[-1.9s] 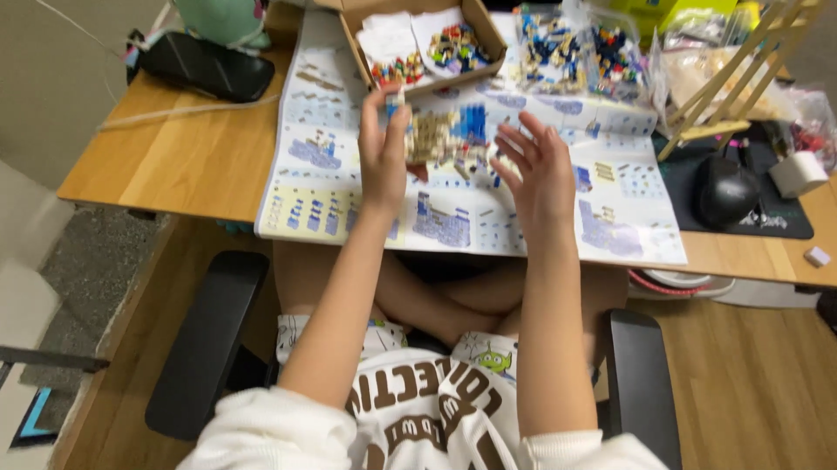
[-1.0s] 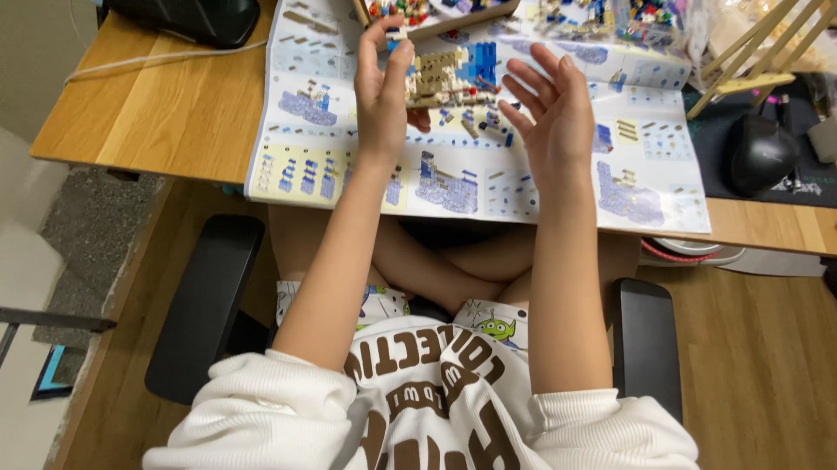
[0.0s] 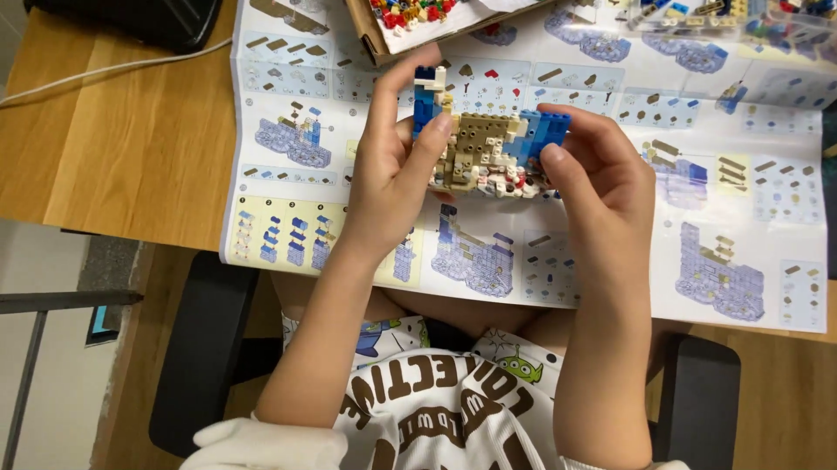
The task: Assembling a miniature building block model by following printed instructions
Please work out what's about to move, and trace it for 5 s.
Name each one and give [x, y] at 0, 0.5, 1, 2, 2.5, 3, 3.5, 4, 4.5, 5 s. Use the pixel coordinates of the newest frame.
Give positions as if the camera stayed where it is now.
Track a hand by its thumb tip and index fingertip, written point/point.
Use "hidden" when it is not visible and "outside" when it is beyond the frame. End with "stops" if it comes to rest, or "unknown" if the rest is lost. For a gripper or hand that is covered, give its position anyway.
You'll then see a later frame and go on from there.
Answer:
blue, tan and white block model: [487, 146] [499, 151] [412, 155] [411, 166] [449, 167] [443, 167] [351, 125] [232, 115] [212, 114] [361, 152]
long narrow tan block plate: [507, 169] [507, 169] [507, 169] [521, 163] [547, 153] [548, 153] [536, 160] [527, 169] [555, 155] [546, 157]
left hand: [444, 121]/[427, 64] [459, 137]/[458, 120] [376, 149]/[368, 144] [373, 153]/[372, 144] [411, 147]/[414, 143] [408, 144]/[414, 133] [306, 117]/[309, 104] [191, 128]/[221, 107] [179, 122]/[193, 110] [314, 144]/[319, 118]
right hand: [548, 149]/[544, 114] [547, 153]/[547, 124] [676, 143]/[675, 118] [533, 168]/[536, 164] [562, 159]/[566, 160] [564, 159]/[563, 165] [549, 167]/[550, 170] [541, 175]/[539, 178] [570, 163]/[564, 165] [565, 167]/[561, 169]

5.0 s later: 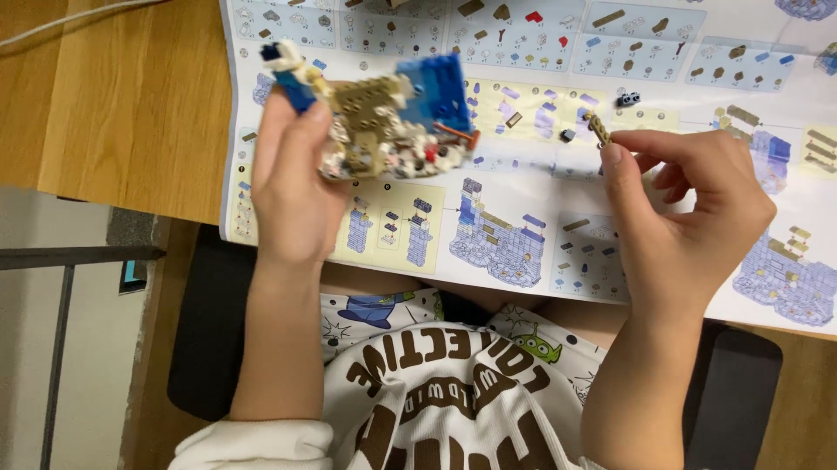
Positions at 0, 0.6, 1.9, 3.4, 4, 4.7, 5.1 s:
blue, tan and white block model: [377, 120] [513, 209] [447, 150] [455, 143] [478, 167] [479, 179] [476, 179]
long narrow tan block plate: [598, 129] [560, 177] [597, 145] [582, 142] [503, 130] [487, 145] [482, 147]
left hand: [321, 112]/[328, 78] [498, 180]/[503, 166] [415, 135]/[420, 110] [423, 137]/[421, 106] [454, 155]/[453, 128] [458, 162]/[445, 109] [458, 163]/[449, 110]
right hand: [622, 143]/[618, 146] [572, 181]/[576, 183] [608, 157]/[611, 159] [597, 154]/[600, 154] [521, 134]/[525, 132] [506, 150]/[506, 147] [503, 152]/[503, 153]

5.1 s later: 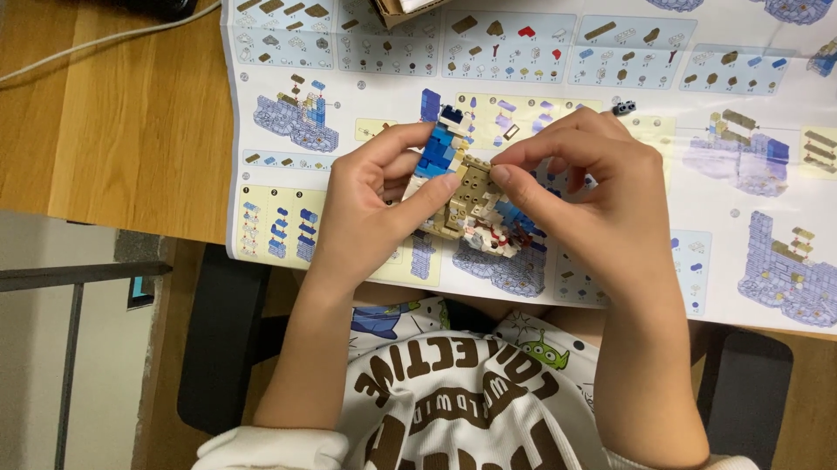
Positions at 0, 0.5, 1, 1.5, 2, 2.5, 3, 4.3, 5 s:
blue, tan and white block model: [473, 193] [473, 194] [474, 196] [474, 196] [370, 134] [373, 148] [375, 161] [397, 171] [498, 214]
long narrow tan block plate: [477, 163] [486, 157] [496, 158] [501, 156] [525, 151] [533, 156] [536, 156] [511, 186] hidden
left hand: [454, 179]/[444, 126] [446, 176]/[442, 127] [442, 174]/[440, 118] [443, 175]/[438, 116] [331, 115]/[332, 86] [343, 122]/[315, 80] [347, 125]/[315, 85] [363, 145]/[336, 112] [479, 204]/[454, 139]
right hand: [499, 167]/[498, 168] [507, 163]/[505, 167] [516, 163]/[515, 166] [520, 162]/[520, 163] [546, 162]/[546, 159] [552, 165]/[554, 165] [556, 167]/[556, 165] [529, 196]/[529, 189] [538, 196]/[539, 190]

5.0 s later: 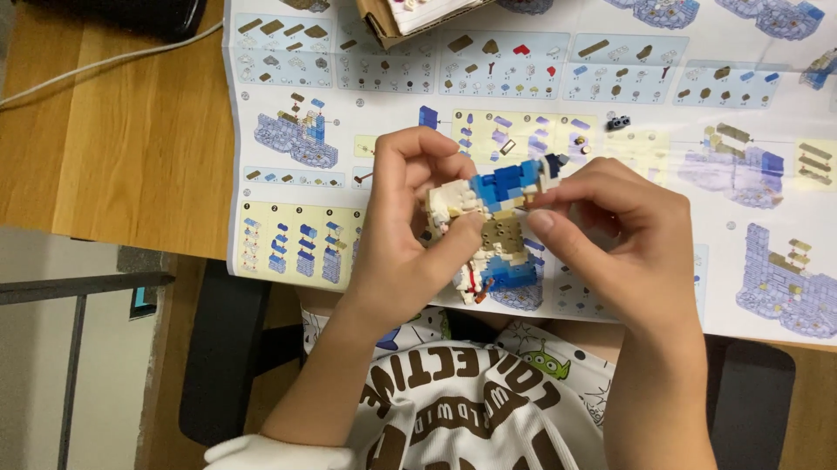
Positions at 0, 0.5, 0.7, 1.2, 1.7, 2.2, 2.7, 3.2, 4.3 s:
blue, tan and white block model: [494, 228] [533, 236] [535, 240] [515, 226] [510, 191] [475, 189] [383, 130] [395, 140] [402, 154]
left hand: [476, 219]/[450, 155] [513, 244]/[524, 171] [516, 248]/[535, 178] [515, 195]/[499, 141] [465, 178]/[447, 124] [446, 177]/[454, 149] [356, 127]/[349, 102] [375, 132]/[373, 107] [382, 145]/[380, 124]
right hand: [534, 210]/[535, 204] [542, 226]/[574, 245] [541, 233]/[582, 253] [528, 230]/[533, 223] [568, 197]/[574, 196] [567, 188]/[558, 183] [558, 175]/[550, 177] [535, 189]/[533, 178] [530, 191]/[524, 180]

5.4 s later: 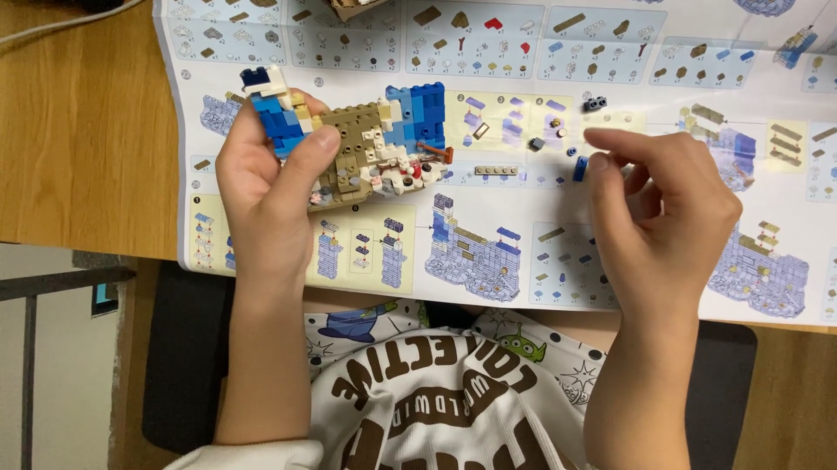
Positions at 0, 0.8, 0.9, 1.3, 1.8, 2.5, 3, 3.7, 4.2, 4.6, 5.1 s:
blue, tan and white block model: [356, 141] [398, 161] [400, 160] [403, 169] stops
tiny tan block piece: [561, 132] [561, 132] [561, 132] [561, 132] hidden hidden hidden hidden [554, 182] [544, 189] [549, 181]
left hand: [329, 132]/[313, 106] [380, 150]/[378, 132] [382, 152]/[384, 131] [387, 160]/[394, 137] stops
right hand: [609, 157]/[590, 143] [591, 201]/[546, 186] [589, 200]/[544, 187] [604, 190]/[565, 172] [579, 131]/[573, 110] [574, 124]/[568, 126] [590, 184]/[580, 203] [551, 196]/[556, 196] [556, 189]/[554, 180] [545, 193]/[553, 190] [557, 184]/[549, 178]

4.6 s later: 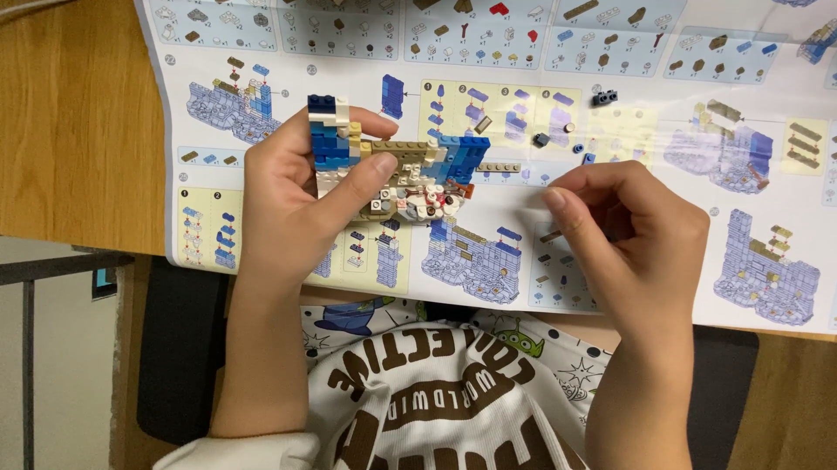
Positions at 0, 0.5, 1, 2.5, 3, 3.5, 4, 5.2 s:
blue, tan and white block model: [398, 170] [396, 169] [400, 179] [392, 189] [404, 199] stops
left hand: [388, 156]/[387, 133] [388, 156]/[387, 137] [402, 168]/[387, 151] [408, 174]/[405, 162] [417, 185]/[397, 180] [416, 182]/[418, 167] stops

